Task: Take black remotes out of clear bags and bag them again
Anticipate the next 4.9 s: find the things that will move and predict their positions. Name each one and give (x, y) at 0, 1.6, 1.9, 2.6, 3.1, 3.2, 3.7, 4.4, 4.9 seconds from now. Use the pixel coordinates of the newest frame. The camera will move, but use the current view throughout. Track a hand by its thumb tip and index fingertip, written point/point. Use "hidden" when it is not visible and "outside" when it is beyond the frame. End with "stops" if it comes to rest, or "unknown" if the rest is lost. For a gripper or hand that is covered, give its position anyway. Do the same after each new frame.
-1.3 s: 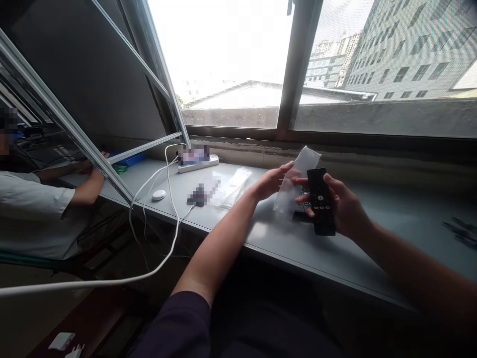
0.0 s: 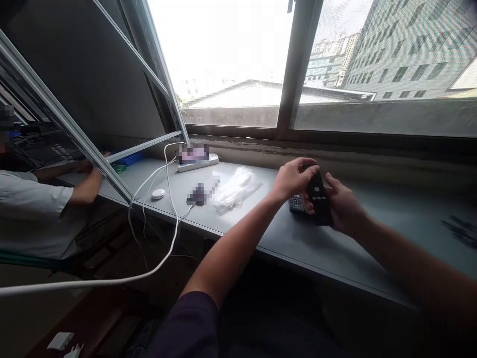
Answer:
black remote control: (318, 196) (314, 190) (315, 189) (315, 190) (309, 183) (307, 180) (313, 178) stops
clear plastic bag: (240, 189) (244, 183) (242, 179) (242, 180) (236, 187) stops
left hand: (321, 168)/(318, 165) (251, 187)/(240, 161) (249, 193)/(236, 167) (241, 199)/(237, 173) (281, 167)/(280, 164) (283, 171)/(284, 169) (288, 178)/(291, 177) (285, 177)/(289, 176) (283, 177)/(288, 176)
right hand: (321, 174)/(307, 187) (321, 175)/(301, 184) (322, 174)/(301, 184) (322, 174)/(302, 184) (309, 173)/(294, 177) (306, 173)/(293, 174) (313, 170)/(300, 169) (313, 174)/(299, 175) (309, 175)/(301, 173)

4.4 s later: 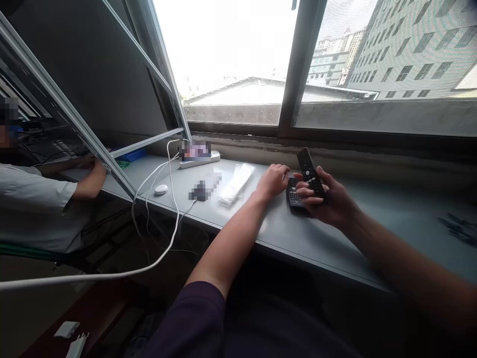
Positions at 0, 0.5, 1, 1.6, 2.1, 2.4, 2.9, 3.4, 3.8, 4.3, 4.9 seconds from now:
left hand: (286, 174)/(290, 173) (284, 174)/(288, 173) (282, 174)/(286, 173) (283, 175)/(287, 174) (282, 174)/(287, 173) (283, 174)/(288, 174) (283, 174)/(287, 174) (284, 174)/(288, 174) (284, 175)/(288, 175) (273, 171)/(275, 175) (278, 172)/(281, 175)

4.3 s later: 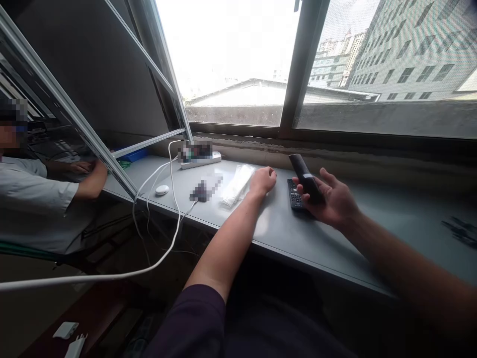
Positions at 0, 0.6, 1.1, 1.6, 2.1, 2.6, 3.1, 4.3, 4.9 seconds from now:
black remote control: (306, 179) (307, 178) (310, 185) (303, 192) (305, 188) (306, 177) (304, 187) (301, 195) (298, 182)
left hand: (273, 172)/(276, 176) (279, 174)/(282, 176) (280, 175)/(282, 177) (280, 176)/(283, 177) (280, 176)/(284, 178) (279, 176)/(283, 178) (279, 176)/(282, 177) (278, 176)/(280, 172) (285, 162)/(290, 171)
right hand: (318, 171)/(306, 172) (308, 176)/(307, 174) (295, 190)/(298, 183) (293, 193)/(293, 186) (300, 179)/(298, 170) (312, 171)/(296, 180) (307, 175)/(303, 179) (291, 197)/(291, 191) (293, 185)/(289, 179)

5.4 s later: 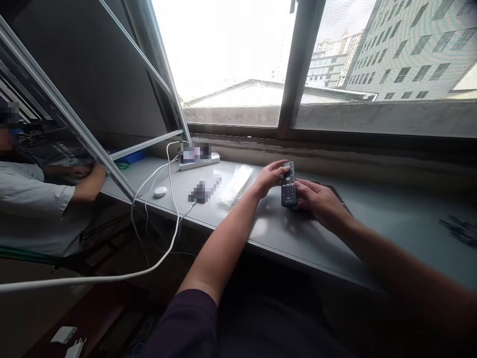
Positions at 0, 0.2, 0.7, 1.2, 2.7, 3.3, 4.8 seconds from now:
black remote control: (288, 184) (275, 187) (277, 192) (281, 194) stops
clear plastic bag: (236, 186) (236, 186) (236, 186) (236, 186) (236, 186) (238, 182) (288, 160)
left hand: (290, 167)/(288, 163) (278, 171)/(277, 167) (277, 177)/(275, 173) (281, 181)/(281, 176) (262, 171)/(264, 159) (255, 171)/(261, 154) (281, 156)/(284, 149)
right hand: (292, 183)/(288, 183) (296, 181)/(293, 181) (288, 186)/(286, 192) (285, 192)/(282, 199) (285, 191)/(281, 199) (286, 190)/(282, 198) (295, 184)/(297, 182)

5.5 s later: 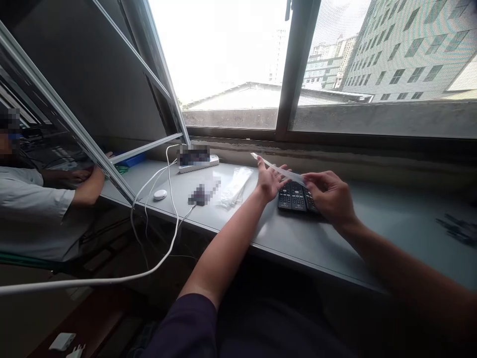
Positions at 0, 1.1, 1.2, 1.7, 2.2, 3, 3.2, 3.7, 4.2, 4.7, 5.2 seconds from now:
black remote control: (284, 197) (284, 197) (284, 197) (284, 197) (284, 197) (284, 197) (284, 197) (284, 197) (284, 197) (284, 196) (278, 205)
clear plastic bag: (280, 171) (271, 169) (271, 169) (270, 173) (273, 173) (289, 174) (282, 171) (277, 173) (274, 171) (260, 165) (260, 164)
left hand: (264, 156)/(277, 159) (285, 165)/(289, 166) (287, 166)/(290, 168) (292, 171)/(296, 175) (296, 172)/(299, 177) (282, 163)/(292, 166) (266, 159)/(275, 157) (258, 160)/(269, 157) (270, 162)/(275, 159) (254, 160)/(254, 157) (255, 159)/(252, 156)
right hand: (305, 180)/(301, 178) (297, 185)/(290, 178) (296, 187)/(290, 177) (297, 186)/(292, 179) (293, 191)/(289, 183) (294, 189)/(289, 184) (296, 188)/(289, 184) (288, 195)/(283, 186) (285, 198)/(280, 182) (280, 207)/(279, 200) (278, 217)/(275, 217)

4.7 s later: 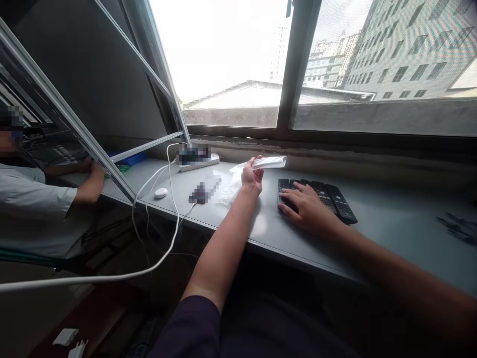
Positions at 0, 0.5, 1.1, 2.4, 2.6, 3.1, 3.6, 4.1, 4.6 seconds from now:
black remote control: (284, 194) (278, 203) (307, 179) (310, 181) (309, 183) (311, 181) (310, 182) (311, 181) (309, 178)
right hand: (280, 205)/(279, 198) (278, 215)/(275, 215) (300, 183)/(308, 170) (310, 173)/(302, 174) (314, 174)/(304, 174) (312, 170)/(303, 174) (316, 173)/(301, 172) stops

